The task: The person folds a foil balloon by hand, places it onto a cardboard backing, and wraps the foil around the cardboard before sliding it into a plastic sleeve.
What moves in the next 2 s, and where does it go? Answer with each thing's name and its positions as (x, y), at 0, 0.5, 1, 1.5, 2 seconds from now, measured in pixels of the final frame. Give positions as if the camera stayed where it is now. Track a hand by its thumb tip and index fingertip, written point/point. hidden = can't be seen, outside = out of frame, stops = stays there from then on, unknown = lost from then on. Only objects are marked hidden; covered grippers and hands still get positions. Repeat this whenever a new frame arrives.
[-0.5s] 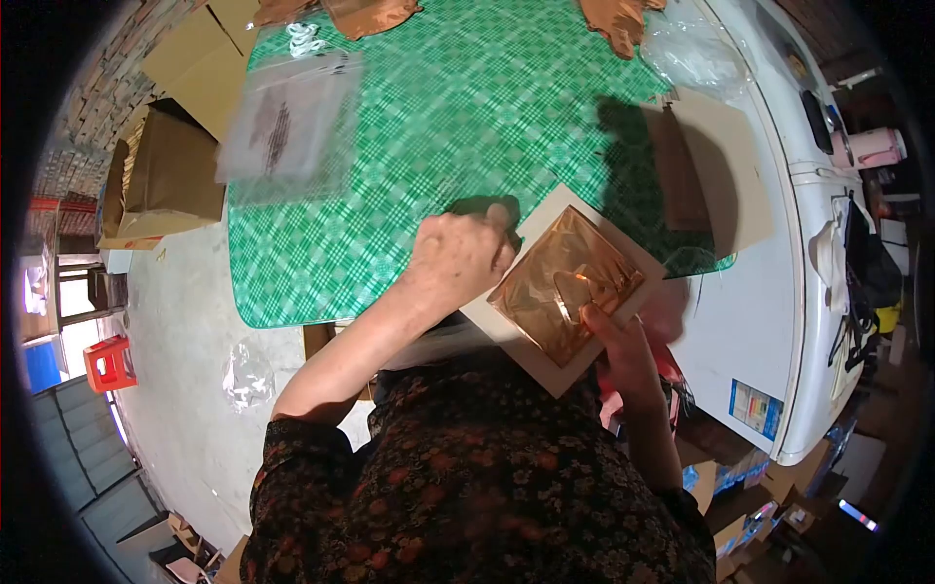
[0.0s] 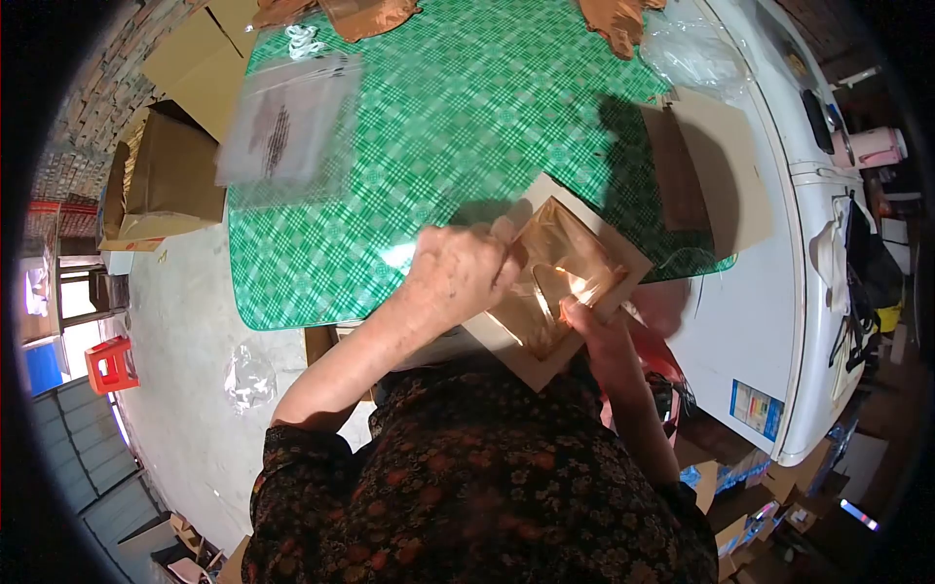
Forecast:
cardboard backing with copper foil balloon: (551, 280) (531, 265) (519, 250) (497, 263) (457, 244)
left hand: (509, 252)/(500, 235) (489, 254)/(498, 218) (480, 237)/(472, 201) (425, 265)/(424, 237) (394, 256)/(393, 238)
right hand: (567, 304)/(561, 282) (540, 292)/(539, 263) (524, 287)/(518, 267) (519, 294)/(502, 291) (543, 309)/(511, 318)

